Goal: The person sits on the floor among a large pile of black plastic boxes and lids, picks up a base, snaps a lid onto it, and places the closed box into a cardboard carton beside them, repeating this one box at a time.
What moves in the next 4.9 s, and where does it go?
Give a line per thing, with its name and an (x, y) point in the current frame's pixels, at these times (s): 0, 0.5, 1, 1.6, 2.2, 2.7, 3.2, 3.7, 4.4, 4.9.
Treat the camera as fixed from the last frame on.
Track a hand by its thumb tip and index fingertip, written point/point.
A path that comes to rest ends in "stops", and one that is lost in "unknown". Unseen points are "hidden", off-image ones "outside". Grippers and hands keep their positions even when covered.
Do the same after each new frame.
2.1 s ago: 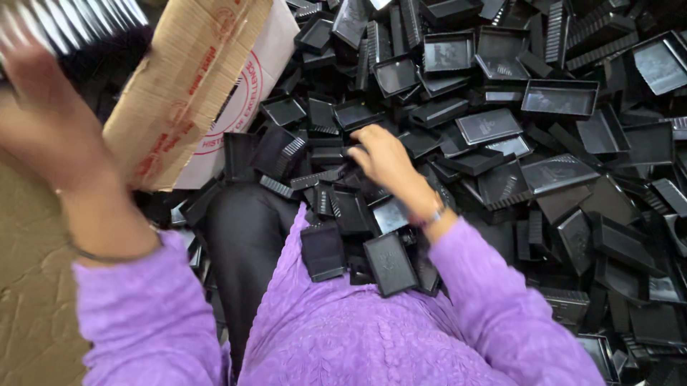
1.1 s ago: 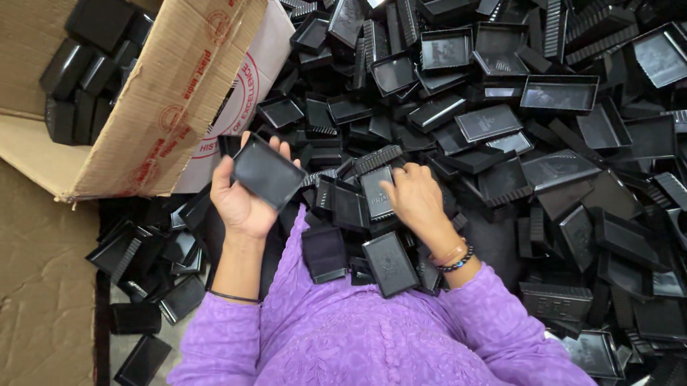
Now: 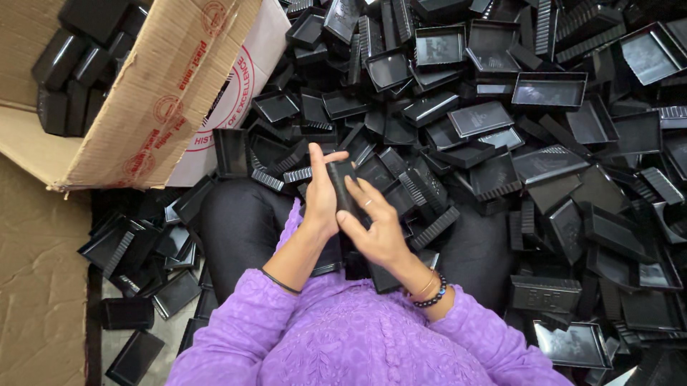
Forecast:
black plastic box base: (338, 190) (256, 142) hidden hidden hidden hidden hidden hidden hidden hidden
black plastic box lid: (346, 188) (256, 137) hidden hidden hidden hidden hidden hidden hidden hidden
black plastic box base: hidden hidden (343, 144) (358, 146) (333, 180) (335, 198) hidden hidden hidden hidden
black plastic box lid: hidden hidden (411, 118) (430, 142) (342, 178) (338, 196) hidden hidden hidden hidden
black plastic box base: hidden hidden hidden hidden hidden hidden hidden (293, 131) (302, 160) (300, 160)
black plastic box lid: hidden hidden hidden hidden hidden hidden hidden hidden (323, 153) (339, 168)
left hand: (310, 150)/(345, 156) (250, 149)/(210, 134) (344, 159)/(333, 142) (344, 134)/(334, 132) (289, 136)/(332, 135) (341, 190)/(338, 149) outside (306, 135)/(277, 112) (277, 125)/(324, 135) (256, 138)/(291, 114)
right hand: (342, 217)/(351, 177) (344, 187)/(344, 163) (421, 142)/(436, 121) (424, 167)/(435, 139) (350, 208)/(357, 173) (354, 217)/(356, 187) (328, 120)/(328, 105) (307, 154)/(301, 144) (333, 155)/(337, 124) (330, 190)/(343, 151)

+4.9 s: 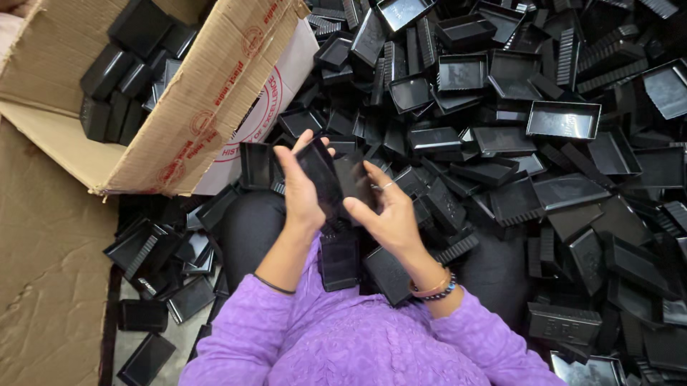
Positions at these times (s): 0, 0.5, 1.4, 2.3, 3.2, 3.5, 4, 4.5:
black plastic box base: (320, 175) (345, 188) (123, 39) (123, 39) hidden hidden hidden hidden
black plastic box lid: (357, 184) (352, 186) (120, 94) (120, 94) (120, 94) (120, 94) hidden hidden
black plastic box base: hidden hidden (381, 93) (340, 178) (205, 113) (172, 38) stops
black plastic box lid: hidden hidden hidden (355, 165) (206, 107) (172, 35) stops
black plastic box base: hidden hidden hidden hidden hidden hidden (316, 177) (334, 194)
left hand: (279, 151)/(313, 130) (314, 166)/(340, 148) (296, 118)/(246, 58) (323, 143)/(344, 137) (166, 105)/(137, 90) (276, 118)/(246, 98) (300, 149)/(303, 145) (331, 157)/(340, 164)
right hand: (347, 205)/(361, 168) (341, 215)/(357, 177) (379, 110)/(387, 107) (355, 192)/(366, 162) (352, 171)/(358, 145) (367, 155)/(370, 146) (368, 145)/(385, 136) (401, 145)/(407, 143)

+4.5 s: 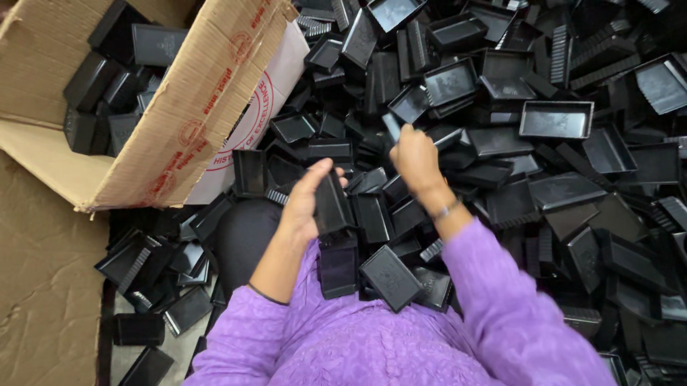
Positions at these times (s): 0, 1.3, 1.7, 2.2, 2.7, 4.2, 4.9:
black plastic box base: (331, 202) (334, 197) (133, 60) stops
black plastic box lid: (393, 129) (334, 193) (133, 55) stops
black plastic box base: hidden hidden (406, 105) (321, 180) (379, 216) (353, 200) (67, 80)
black plastic box lid: hidden hidden hidden hidden (406, 173) (354, 196) (67, 77)
left hand: (326, 161)/(335, 168) (335, 184)/(332, 152) (263, 118)/(188, 50) (316, 178)/(303, 149) (365, 164)/(390, 188) (334, 196)/(334, 154) (322, 146)/(291, 114)
right hand: (396, 146)/(402, 144) (345, 201)/(346, 184) (377, 128)/(386, 126) (411, 157)/(428, 135) (419, 185)/(423, 170) (349, 217)/(348, 192) (355, 208)/(353, 174)

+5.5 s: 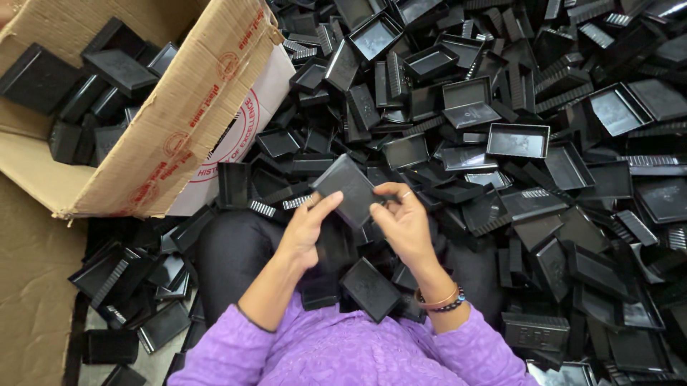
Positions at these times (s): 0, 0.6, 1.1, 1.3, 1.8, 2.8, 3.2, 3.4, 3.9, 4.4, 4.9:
black plastic box base: (333, 220) (336, 209) (315, 234) (221, 156) hidden hidden hidden hidden hidden hidden hidden
black plastic box lid: (348, 190) (344, 207) (316, 231) (222, 152) hidden hidden hidden hidden hidden hidden hidden
black plastic box base: hidden hidden hidden hidden (323, 210) (353, 215) (332, 207) (337, 206) (323, 217) (69, 44) (90, 144)
black plastic box lid: hidden hidden hidden hidden hidden (366, 205) (343, 204) (344, 205) (323, 213) (69, 41) (90, 142)
left hand: (333, 197)/(341, 198) (298, 175)/(336, 166) (322, 227)/(321, 192) (226, 150)/(191, 119) (337, 202)/(311, 175) (343, 189)/(349, 187) (295, 170)/(335, 165) (311, 177)/(335, 169) (328, 206)/(324, 168) (218, 84)/(142, 37) (289, 165)/(301, 138)
right hand: (370, 209)/(380, 188) (337, 237)/(350, 198) (330, 247)/(332, 224) (342, 218)/(345, 205) (332, 236)/(337, 236) (354, 192)/(363, 168) (338, 226)/(353, 190) (333, 231)/(347, 196) (340, 229)/(339, 209) (395, 168)/(396, 162) (325, 160)/(330, 176)

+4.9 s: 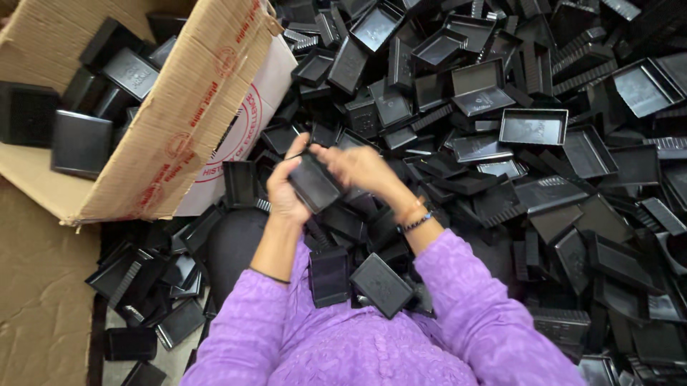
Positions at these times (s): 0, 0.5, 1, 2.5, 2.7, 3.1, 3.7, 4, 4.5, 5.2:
black plastic box base: (315, 182) (318, 211) (330, 203) (113, 58) stops
black plastic box lid: hidden (333, 174) (340, 196) (113, 55) stops
black plastic box base: hidden hidden hidden (336, 185) (315, 205) (352, 220) (351, 204) (333, 214) (79, 37) (79, 123)
black plastic box lid: hidden hidden hidden hidden (411, 160) (371, 191) (356, 202) (333, 211) (79, 32) (79, 119)
left hand: (294, 161)/(306, 133) (311, 170)/(323, 169) (299, 160)/(330, 153) (345, 186)/(319, 147) (301, 173)/(315, 161) (357, 181)/(366, 181) (349, 189)/(349, 166) (341, 206)/(335, 169) (226, 82)/(170, 49) (353, 193)/(354, 184)
right hand: (331, 154)/(337, 170) (353, 170)/(351, 157) (337, 206)/(345, 175) (377, 181)/(385, 158) (423, 162)/(422, 156) (368, 207)/(385, 175) (351, 230)/(364, 191) (347, 227)/(347, 206) (383, 178)/(386, 174) (450, 166)/(452, 137)

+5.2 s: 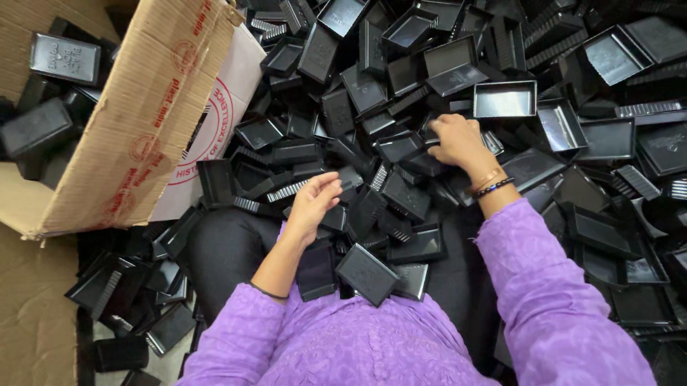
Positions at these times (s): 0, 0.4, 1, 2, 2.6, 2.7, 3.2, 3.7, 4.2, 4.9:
black plastic box base: hidden hidden (332, 132) (336, 199) (204, 128) (179, 123) (29, 94) stops
black plastic box lid: hidden hidden (437, 150) (345, 196) (204, 123) (179, 119) (29, 91) stops
black plastic box base: hidden hidden hidden (401, 129) (401, 129) (402, 121) (302, 181) (348, 216) (328, 202) (331, 202)
black plastic box lid: hidden hidden hidden hidden hidden hidden hidden (357, 173) (352, 193) (341, 202)
left hand: (337, 184)/(338, 174) (353, 154)/(364, 132) (325, 141)/(319, 128) (309, 180)/(330, 162) (227, 134)/(197, 102) (128, 58)/(34, 23) (291, 155)/(289, 137) (327, 165)/(358, 180) (292, 162)/(330, 149) (350, 196)/(334, 160)
right hand: (433, 149)/(433, 120) (435, 156)/(445, 132) (437, 170)/(453, 136) (336, 222)/(348, 186) (352, 179)/(355, 160) (381, 152)/(386, 135) (379, 181)/(379, 157) (397, 181)/(392, 165) (347, 219)/(359, 182) (343, 234)/(350, 192)

